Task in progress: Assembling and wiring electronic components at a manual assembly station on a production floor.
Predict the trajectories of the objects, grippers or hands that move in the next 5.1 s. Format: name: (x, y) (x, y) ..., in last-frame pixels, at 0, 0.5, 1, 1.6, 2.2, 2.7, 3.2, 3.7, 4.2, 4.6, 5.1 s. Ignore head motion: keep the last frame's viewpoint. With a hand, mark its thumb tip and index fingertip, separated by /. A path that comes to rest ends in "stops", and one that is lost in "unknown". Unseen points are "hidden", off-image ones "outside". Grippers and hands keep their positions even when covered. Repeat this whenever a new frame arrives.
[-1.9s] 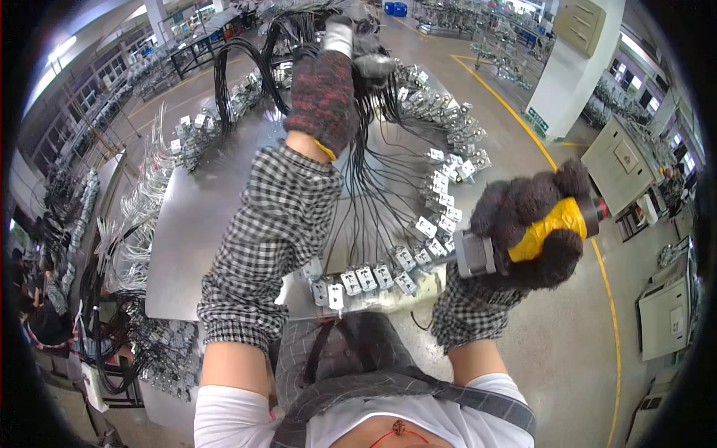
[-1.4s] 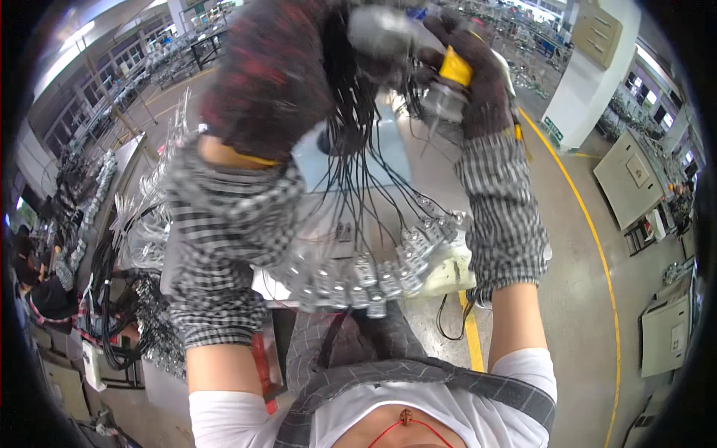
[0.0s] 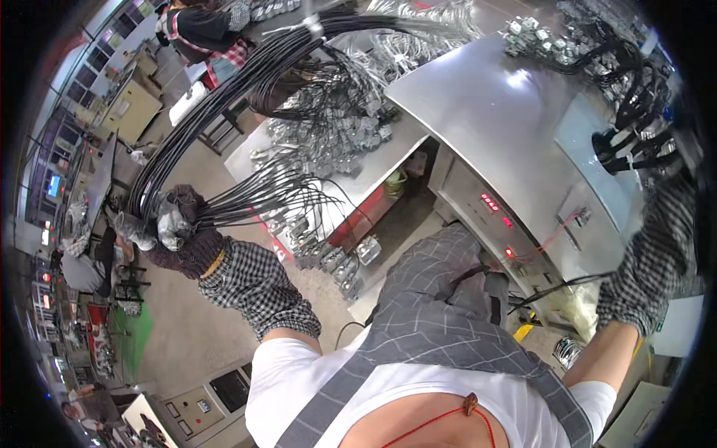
electric screwdriver with yellow tape: hidden hidden hidden (656, 245) (644, 237) (645, 239) (637, 228) (637, 227) (649, 231) (664, 215) (635, 223)
bundle of thermostats with black leads: (224, 190) (290, 108) (389, 73) stops
bundle of thermostats with black leads: (583, 58) (583, 58) (597, 53) (609, 49) (608, 72) (622, 138) (612, 122) stops
small metal thermostat: hidden hidden hidden hidden hidden hidden (545, 165) (545, 165) (567, 176) (584, 204) (587, 213)
left hand: (126, 227)/(152, 227) (215, 106)/(215, 98) (345, 29)/(312, 16) (603, 52)/(594, 49) (625, 58)/(614, 52) (659, 85)/(652, 85) (553, 144)/(569, 113) (544, 184)/(557, 150) (577, 168)/(582, 159) (585, 220)/(599, 189) (581, 233)/(589, 201)

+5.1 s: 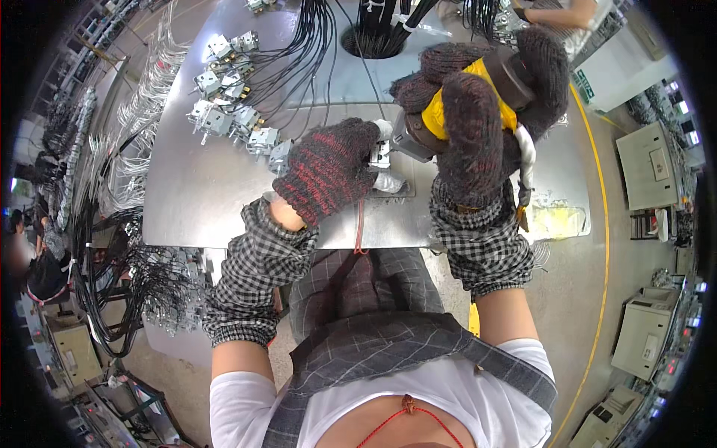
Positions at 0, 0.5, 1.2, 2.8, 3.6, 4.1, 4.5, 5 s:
electric screwdriver with yellow tape: (454, 110) (447, 107) (471, 102) (458, 95) (459, 92) (484, 90) (461, 105) (465, 99)
small metal thermostat: (381, 153) (421, 169) stops
small metal thermostat: (282, 155) (313, 171) (327, 188) (400, 163) stops
small metal thermostat: (262, 140) (262, 140) (262, 140) (300, 157) (326, 168) (376, 146) (378, 152) (378, 152)
small metal thermostat: hidden hidden hidden hidden (269, 157) (269, 157) (269, 157) (341, 172)
left hand: (390, 184)/(375, 135) (331, 192)/(320, 131) (361, 202)/(322, 141) (303, 171)/(306, 123) (335, 171)/(319, 133) (390, 176)/(381, 124) (343, 171)/(332, 102) (337, 176)/(331, 140)
right hand: (417, 94)/(418, 51) (387, 112)/(436, 35) (433, 92)/(515, 39) (464, 83)/(499, 31) (479, 63)/(479, 27) (527, 89)/(566, 27) (479, 75)/(515, 27) (433, 87)/(446, 46)

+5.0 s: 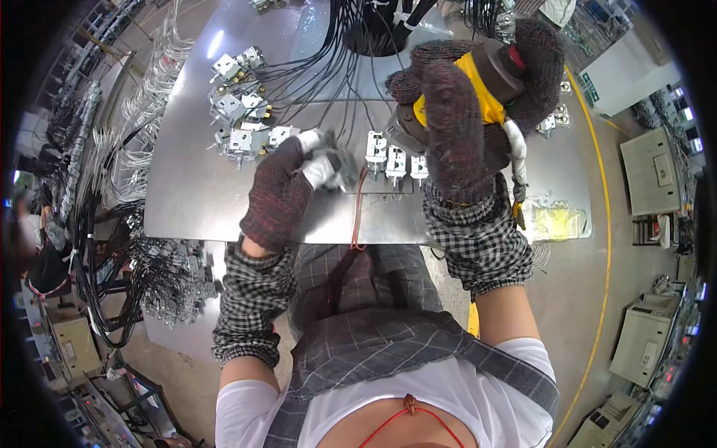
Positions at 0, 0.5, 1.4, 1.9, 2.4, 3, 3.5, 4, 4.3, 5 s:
electric screwdriver with yellow tape: (462, 96) (505, 88) (453, 106) (458, 107) (467, 100) (480, 90) (448, 103) (455, 106) (459, 103) (492, 87)
small metal thermostat: (376, 148) (386, 146) (396, 159) (396, 159) (396, 159) hidden hidden hidden hidden hidden
small metal thermostat: (339, 168) (349, 162) (379, 150) (394, 153) stops
small metal thermostat: (282, 137) (282, 137) (282, 137) (282, 137) (287, 158) (357, 141) (376, 151) stops
small metal thermostat: hidden hidden (282, 139) (282, 139) (282, 139) (282, 139) (282, 139) (282, 139) (300, 150) (371, 145)
left hand: (335, 171)/(330, 136) (378, 185)/(356, 127) (375, 171)/(377, 126) (250, 153)/(261, 123) (291, 163)/(293, 126) (370, 167)/(367, 122) (384, 176)/(376, 130) (296, 167)/(303, 114) (310, 166)/(324, 115) (397, 179)/(383, 108)
right hand: (430, 84)/(444, 45) (539, 62)/(555, 34) (457, 79)/(511, 31) (471, 82)/(516, 41) (465, 85)/(435, 58) (496, 70)/(541, 30) (450, 80)/(527, 41) (478, 89)/(509, 42) (490, 105)/(509, 46) (466, 54)/(525, 22)

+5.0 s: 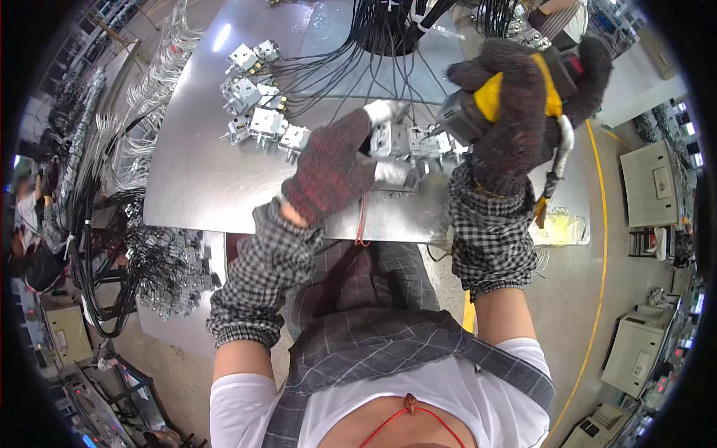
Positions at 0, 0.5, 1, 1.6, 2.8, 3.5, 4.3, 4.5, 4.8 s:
electric screwdriver with yellow tape: (510, 92) (521, 102) (498, 103) (472, 109) (521, 101) (493, 103) (475, 103) (467, 103) (476, 101)
small metal thermostat: (421, 142) (435, 143) (406, 156) (406, 156) (406, 156) (406, 156) hidden hidden hidden
small metal thermostat: (388, 140) (404, 134) (385, 135) (426, 160) stops
small metal thermostat: (295, 139) (295, 139) (295, 139) (295, 139) (404, 144) (386, 139) (412, 155) stops
small metal thermostat: hidden hidden hidden (327, 151) (327, 151) (327, 151) (327, 151) (327, 151) (352, 158)
left hand: (409, 177)/(399, 105) (412, 169)/(413, 108) (393, 167)/(390, 114) (397, 195)/(386, 128) (415, 165)/(409, 117) (395, 166)/(391, 120) (286, 131)/(291, 75) (309, 154)/(313, 116) (368, 176)/(374, 134)
right hand: (489, 58)/(543, 33) (513, 84)/(542, 54) (523, 81)/(527, 47) (542, 114)/(483, 61) (548, 88)/(539, 56) (507, 87)/(512, 47) (540, 91)/(480, 46) (535, 94)/(472, 36) (520, 84)/(467, 51)

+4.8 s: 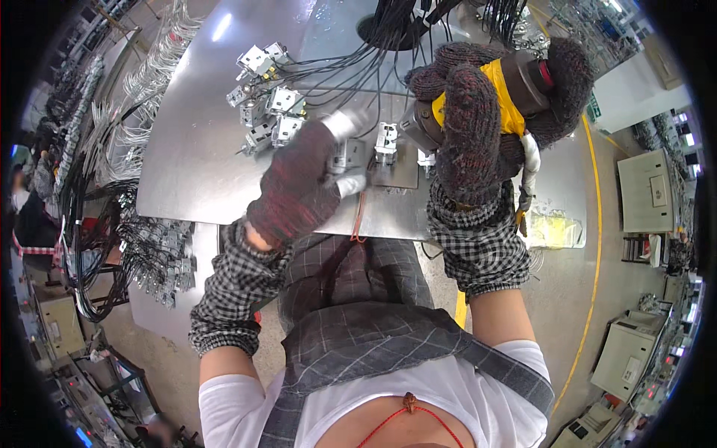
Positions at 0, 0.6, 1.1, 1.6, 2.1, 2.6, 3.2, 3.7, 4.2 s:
electric screwdriver with yellow tape: (476, 101) (500, 99) (489, 106) (492, 118) (473, 107) (475, 107) (475, 99) (509, 97) (498, 100)
small metal thermostat: (347, 155) (374, 136) (389, 140) (393, 147) stops
small metal thermostat: (288, 131) (288, 131) (288, 131) (288, 131) (288, 131) (288, 131) (338, 151) (372, 127) (380, 134)
small metal thermostat: hidden hidden hidden hidden hidden (300, 128) (281, 113) stops
left hand: (363, 172)/(371, 130) (382, 166)/(380, 112) (399, 169)/(385, 118) (287, 108)/(253, 59) (312, 170)/(313, 115) (310, 156)/(316, 103) (347, 170)/(351, 123) (384, 158)/(383, 104) (391, 169)/(381, 113)
right hand: (522, 86)/(470, 50) (529, 80)/(581, 58) (498, 84)/(556, 55) (468, 93)/(482, 66) (452, 80)/(536, 51) (473, 92)/(504, 51) (464, 80)/(548, 49) (538, 74)/(581, 57) (502, 81)/(579, 58)

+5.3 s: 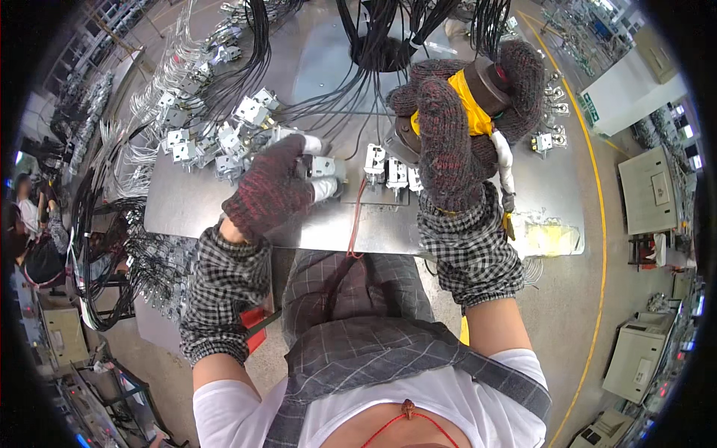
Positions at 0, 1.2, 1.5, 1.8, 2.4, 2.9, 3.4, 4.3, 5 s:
electric screwdriver with yellow tape: (450, 109) (475, 117) (451, 123) (456, 116) (454, 114) (455, 116) (463, 112) (442, 96) (455, 121)
small metal thermostat: (326, 169) (378, 161) (374, 165) (375, 161) (375, 161) (375, 161) (375, 161) (410, 165) (403, 167)
small metal thermostat: hidden hidden hidden hidden (284, 182) (282, 191) (280, 184) (357, 159) (378, 161)
left hand: (330, 192)/(322, 158) (388, 188)/(383, 139) (387, 195)/(382, 136) (313, 174)/(316, 128) (306, 223)/(301, 188) (284, 213)/(279, 177) (293, 194)/(286, 154) (363, 178)/(363, 133) (376, 181)/(375, 135)
right hand: (437, 104)/(441, 60) (475, 112)/(531, 71) (515, 119)/(470, 53) (500, 144)/(485, 69) (474, 120)/(534, 62) (450, 105)/(507, 62) (508, 110)/(498, 65) (408, 83)/(465, 16) (467, 108)/(506, 46)

